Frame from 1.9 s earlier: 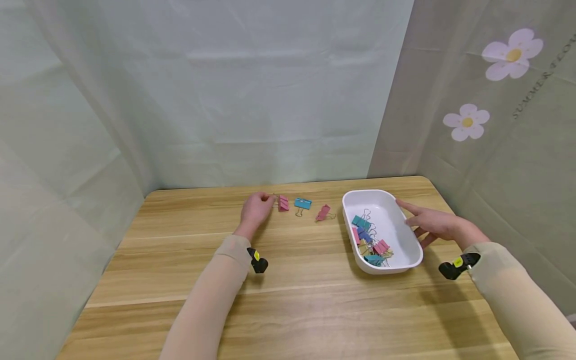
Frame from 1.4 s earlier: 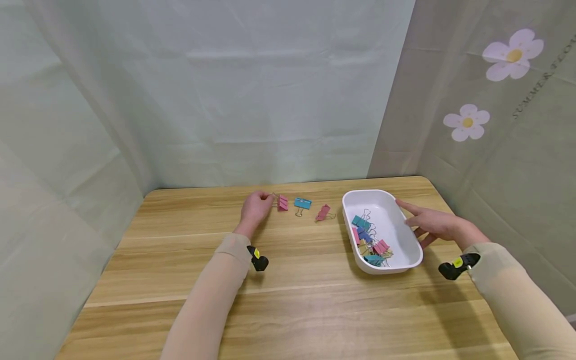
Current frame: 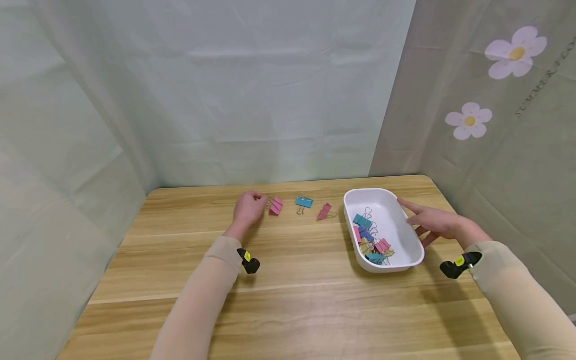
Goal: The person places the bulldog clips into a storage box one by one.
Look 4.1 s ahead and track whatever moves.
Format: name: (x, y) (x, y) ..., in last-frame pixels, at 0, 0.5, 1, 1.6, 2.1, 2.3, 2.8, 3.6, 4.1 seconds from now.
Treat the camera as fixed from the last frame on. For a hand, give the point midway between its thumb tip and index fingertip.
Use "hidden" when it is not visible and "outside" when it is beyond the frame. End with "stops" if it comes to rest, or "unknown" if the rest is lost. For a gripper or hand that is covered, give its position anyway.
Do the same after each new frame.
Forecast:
large pink bulldog clip: (276, 207) (274, 205) (273, 202) (275, 197) (279, 191) (283, 189) (294, 190) (318, 194) hidden
left hand: (255, 198) (252, 197) (250, 194) (252, 189) (255, 184) (259, 182) (271, 182) (296, 183) unknown

